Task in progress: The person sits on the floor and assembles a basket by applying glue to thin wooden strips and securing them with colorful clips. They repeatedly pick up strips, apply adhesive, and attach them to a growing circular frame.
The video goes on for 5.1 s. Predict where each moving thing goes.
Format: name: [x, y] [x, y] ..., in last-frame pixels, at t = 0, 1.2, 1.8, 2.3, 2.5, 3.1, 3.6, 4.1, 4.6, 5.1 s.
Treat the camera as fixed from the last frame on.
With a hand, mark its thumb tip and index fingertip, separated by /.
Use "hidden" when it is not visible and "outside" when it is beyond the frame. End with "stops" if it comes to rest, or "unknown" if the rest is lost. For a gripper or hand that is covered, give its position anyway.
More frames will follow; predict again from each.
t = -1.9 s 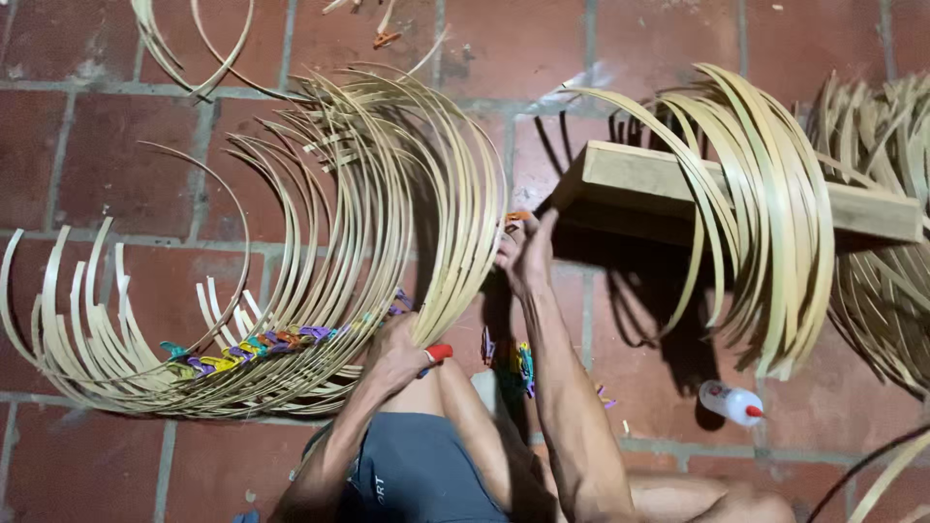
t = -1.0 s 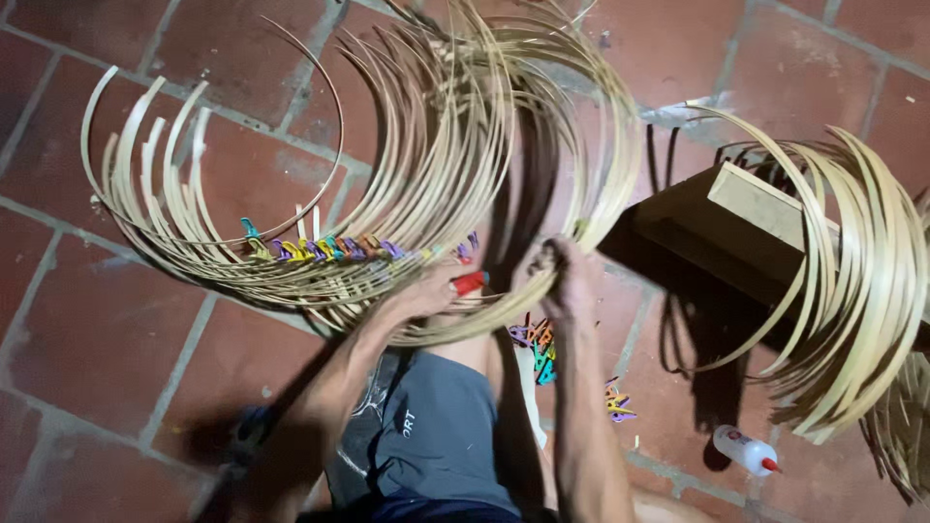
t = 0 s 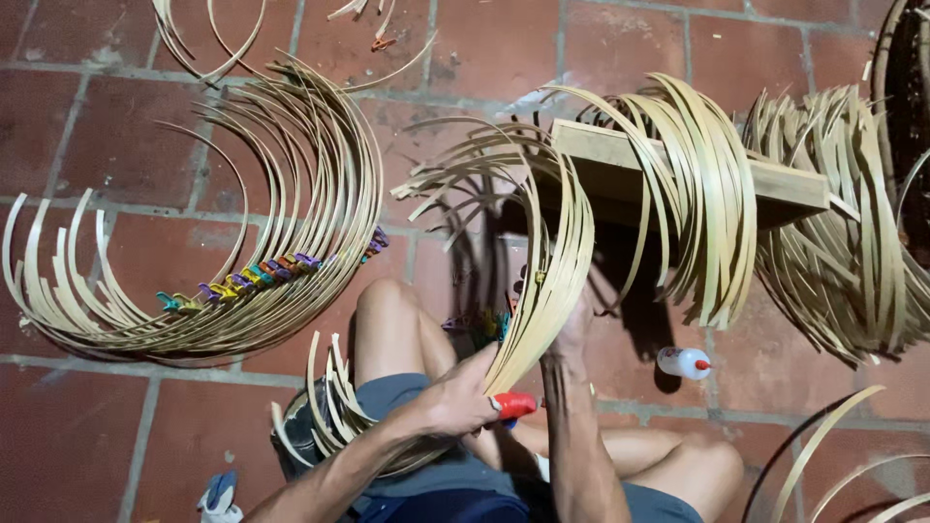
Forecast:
bundle of plain bamboo strips: [541, 323] [526, 356] [387, 121] [439, 97] [463, 101] outside outside outside hidden hidden
small bunch of curved bamboo strips: [828, 472] [828, 472] [828, 472] [828, 472] [828, 472] [828, 472] [828, 472] [828, 472] [828, 472] outside
left hand: [528, 401]/[529, 348] [519, 421]/[524, 404] [421, 39]/[434, 27] [453, 61]/[470, 71] [494, 117]/[497, 105] outside outside [531, 329]/[539, 326] [505, 326]/[512, 331] [477, 316]/[478, 337]
right hand: [574, 270]/[534, 259] [575, 320]/[558, 318] [387, 377]/[434, 242] [429, 228]/[441, 203] [443, 216]/[459, 192] [780, 337]/[852, 299] outside outside outside outside

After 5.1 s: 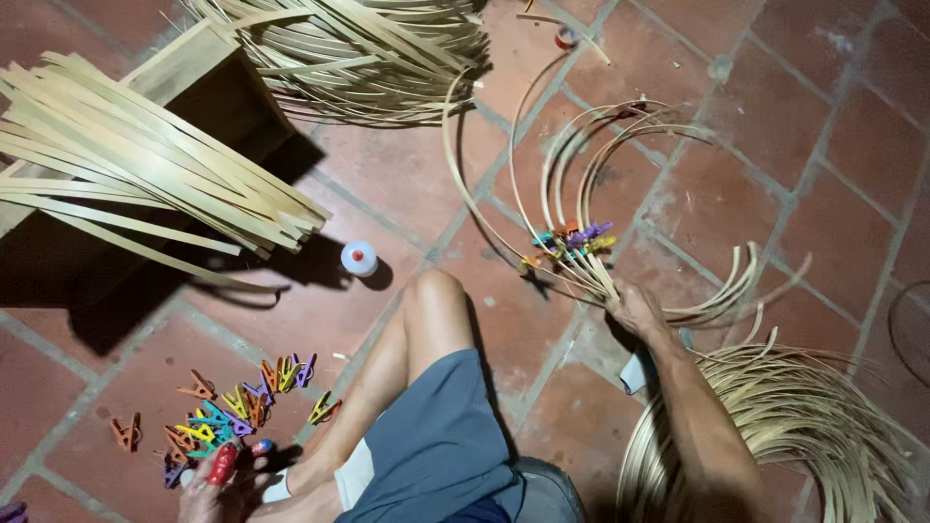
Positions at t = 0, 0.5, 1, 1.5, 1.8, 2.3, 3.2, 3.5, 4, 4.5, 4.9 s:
small bunch of curved bamboo strips: [584, 264] [683, 225] outside outside outside outside outside outside outside outside outside
orange plastic clip: [570, 231] [685, 91] outside outside outside outside outside [55, 451] hidden hidden hidden
yellow plastic clip: hidden [604, 129] hidden outside outside outside outside outside outside outside hidden
left hand: [230, 444]/[263, 447] [370, 401]/[379, 364] outside outside/[23, 519] outside outside outside outside outside outside outside/[131, 514]
right hand: [609, 297]/[609, 287] [675, 288]/[679, 268] [167, 485]/[206, 432] [227, 440]/[221, 404] [45, 430]/[15, 367] [133, 378]/[143, 375] outside outside outside outside outside

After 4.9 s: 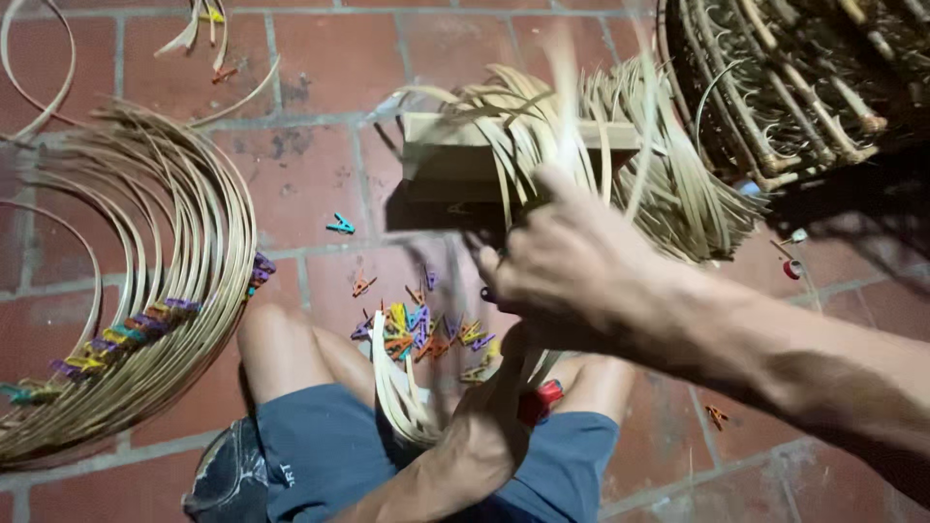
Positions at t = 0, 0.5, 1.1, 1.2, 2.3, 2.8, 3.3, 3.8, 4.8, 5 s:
small bunch of curved bamboo strips: [535, 356] [544, 338] [374, 210] [339, 182] [401, 159] outside outside hidden hidden hidden
left hand: [530, 400]/[530, 336] [531, 401]/[540, 381] [400, 259]/[415, 257] [364, 213]/[384, 194] [438, 110]/[428, 164] outside [506, 343]/[527, 339] [401, 387]/[386, 384] [363, 303]/[324, 272] [414, 319]/[391, 298]
right hand: [530, 277]/[507, 244] [493, 244]/[492, 228] [455, 296]/[454, 275] [447, 326]/[440, 290] [405, 251]/[402, 258] outside outside [639, 518]/[636, 514] [465, 447]/[480, 424] [459, 416]/[465, 403]

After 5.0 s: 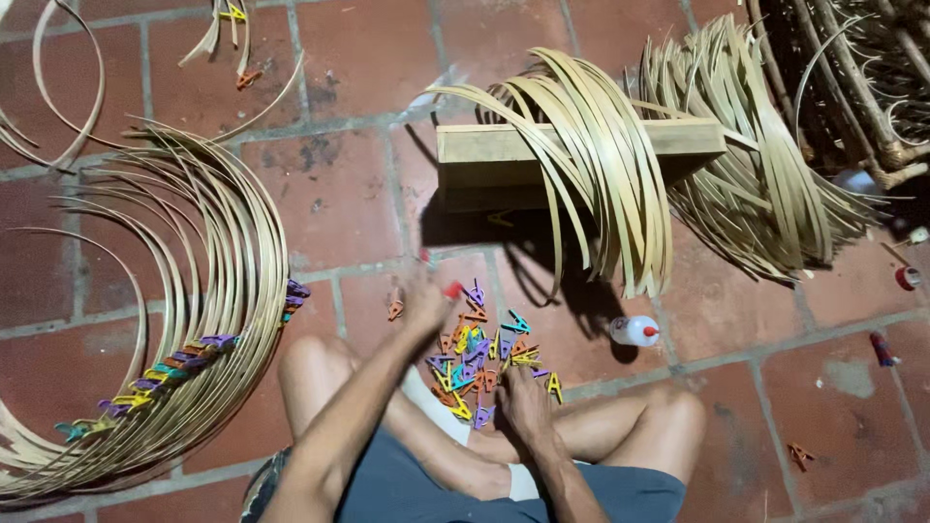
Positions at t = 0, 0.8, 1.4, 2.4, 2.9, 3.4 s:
narrow bundle of clipped bamboo strips: hidden hidden [278, 345] [272, 325] [313, 295] [440, 314]
left hand: [459, 291]/[436, 267] [122, 461]/[106, 465] [269, 406]/[227, 384] [261, 378]/[237, 360] [332, 335]/[334, 334] [435, 387]/[439, 392]
right hand: [502, 392]/[509, 378] [508, 283]/[505, 279] [396, 388]/[401, 378] [432, 424]/[433, 419] [416, 302]/[378, 297] [485, 276]/[460, 281]

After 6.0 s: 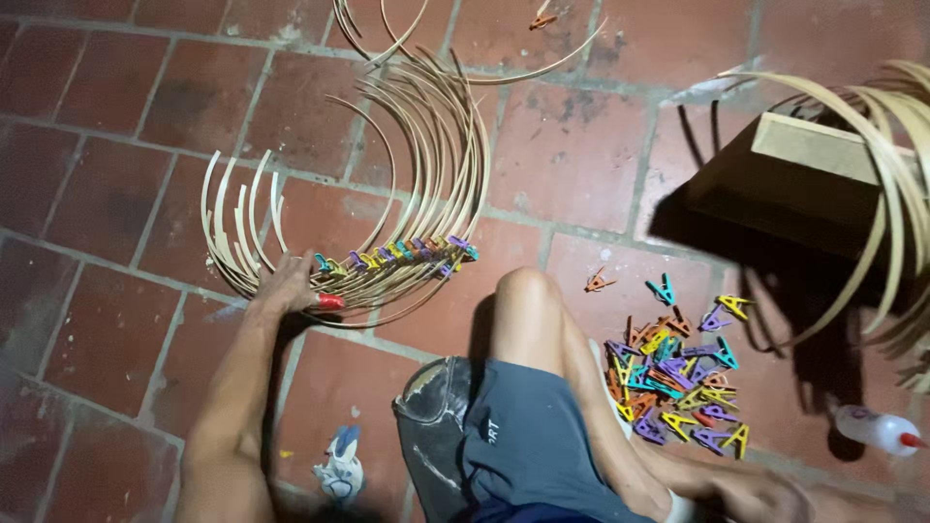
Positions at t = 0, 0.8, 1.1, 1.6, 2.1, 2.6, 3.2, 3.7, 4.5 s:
large bundle of clipped bamboo strips: [392, 273] [470, 226] [571, 189] [584, 189] [592, 170] stops
pair of bamboo strips: hidden hidden hidden hidden hidden [885, 127] [885, 159] [749, 339] [904, 403]
left hand: [329, 307]/[309, 249] [459, 264]/[444, 252] [554, 224]/[531, 206] [562, 230]/[541, 221] [530, 270]/[529, 256] [605, 336]/[617, 331] [617, 327]/[627, 329] [745, 94]/[794, 98] [692, 413]/[736, 361]

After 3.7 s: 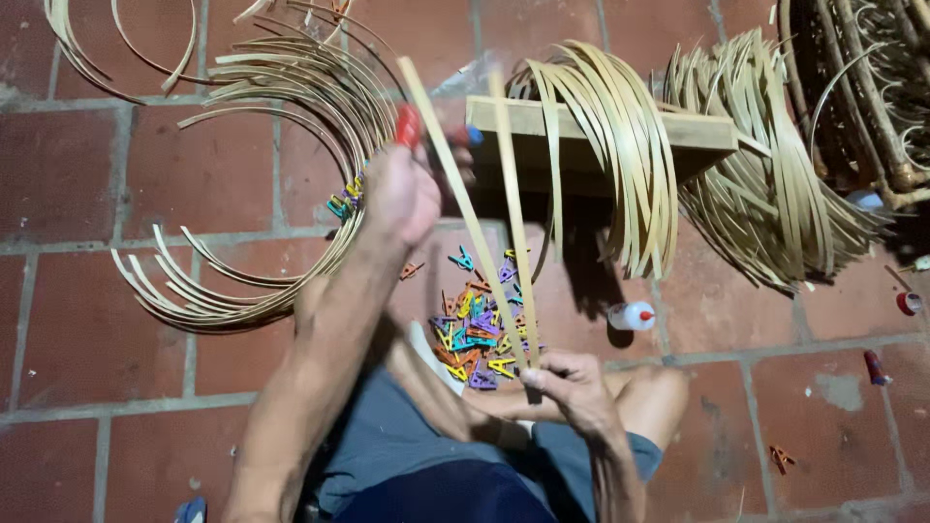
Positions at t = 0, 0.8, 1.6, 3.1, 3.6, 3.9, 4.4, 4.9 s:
pair of bamboo strips: [509, 298] [553, 301] [470, 282] [522, 289] [523, 288] [540, 303] [555, 310] [554, 312]
white glue bottle with red nozzle: [631, 317] [631, 317] [631, 317] [630, 309] [636, 314] [646, 363] [648, 359] [658, 363]
left hand: [407, 121]/[442, 118] [434, 366]/[440, 312] [441, 369]/[442, 328] [526, 358]/[523, 315] [528, 362]/[523, 312] [540, 373]/[533, 323] [546, 377]/[544, 326] [550, 381]/[544, 331]
right hand: [526, 375]/[527, 386] [565, 300]/[563, 299] [477, 241]/[471, 244] [608, 311]/[649, 304] [616, 322]/[654, 300] [618, 390]/[662, 328] [628, 388]/[643, 324] [640, 393]/[643, 318]

